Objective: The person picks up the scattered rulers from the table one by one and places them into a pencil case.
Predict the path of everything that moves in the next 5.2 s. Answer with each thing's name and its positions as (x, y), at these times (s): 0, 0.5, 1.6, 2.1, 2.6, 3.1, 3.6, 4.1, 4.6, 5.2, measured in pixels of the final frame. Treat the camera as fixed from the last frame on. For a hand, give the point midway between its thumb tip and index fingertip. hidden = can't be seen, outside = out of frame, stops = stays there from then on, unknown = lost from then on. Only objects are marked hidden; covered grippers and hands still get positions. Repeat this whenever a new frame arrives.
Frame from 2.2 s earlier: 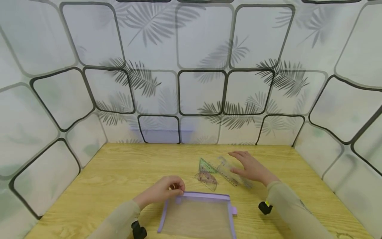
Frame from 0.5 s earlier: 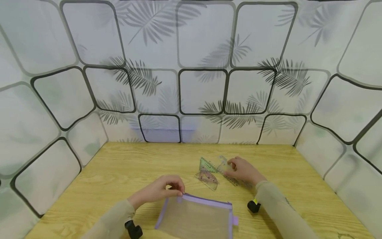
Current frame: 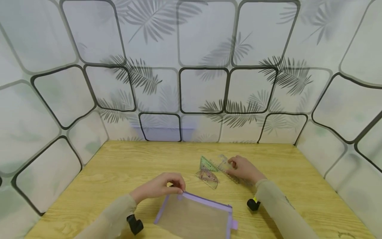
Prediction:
clear triangular set square: (227, 168) (227, 167) (227, 167) (227, 167) (227, 167) (222, 167) (212, 172) (205, 178) (202, 185) (195, 213)
right hand: (226, 166) (226, 166) (226, 167) (228, 165) (227, 164) (222, 165) (212, 168) (207, 178) (206, 186) (205, 187)

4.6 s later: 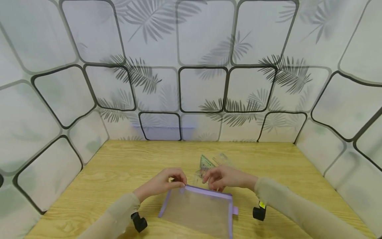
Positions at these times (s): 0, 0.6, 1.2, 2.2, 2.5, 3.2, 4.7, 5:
clear triangular set square: (201, 183) (194, 212) stops
right hand: (205, 184) (205, 186) (206, 183) (212, 171) (216, 167) (224, 164) (231, 161) (231, 162)

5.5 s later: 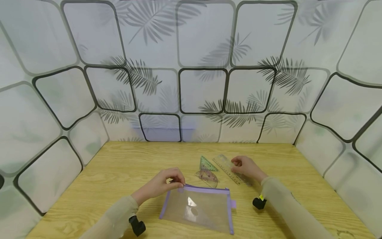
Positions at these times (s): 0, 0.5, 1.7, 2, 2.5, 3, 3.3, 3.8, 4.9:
wide clear straight ruler: (234, 170) (233, 170) (233, 169) (233, 169) (229, 165) (219, 161) (214, 164) (208, 168) (202, 179)
right hand: (231, 165) (231, 165) (233, 165) (232, 163) (227, 160) (218, 156) (213, 158) (208, 164) (205, 180)

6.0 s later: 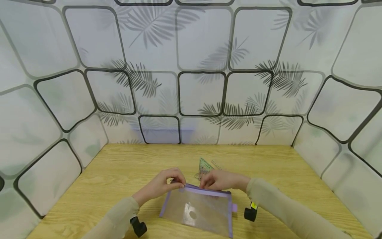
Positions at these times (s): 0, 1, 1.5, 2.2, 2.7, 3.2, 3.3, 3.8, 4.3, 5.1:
wide clear straight ruler: (201, 194) (198, 220) stops
left hand: (185, 185) (185, 186) (185, 186) (185, 186) (185, 187) (184, 188) (184, 188) (184, 190) (184, 192) (183, 195)
right hand: (202, 191) (201, 186) (201, 181) (205, 171) (211, 166) (218, 165) (219, 165) (221, 166) (223, 169) (226, 171)

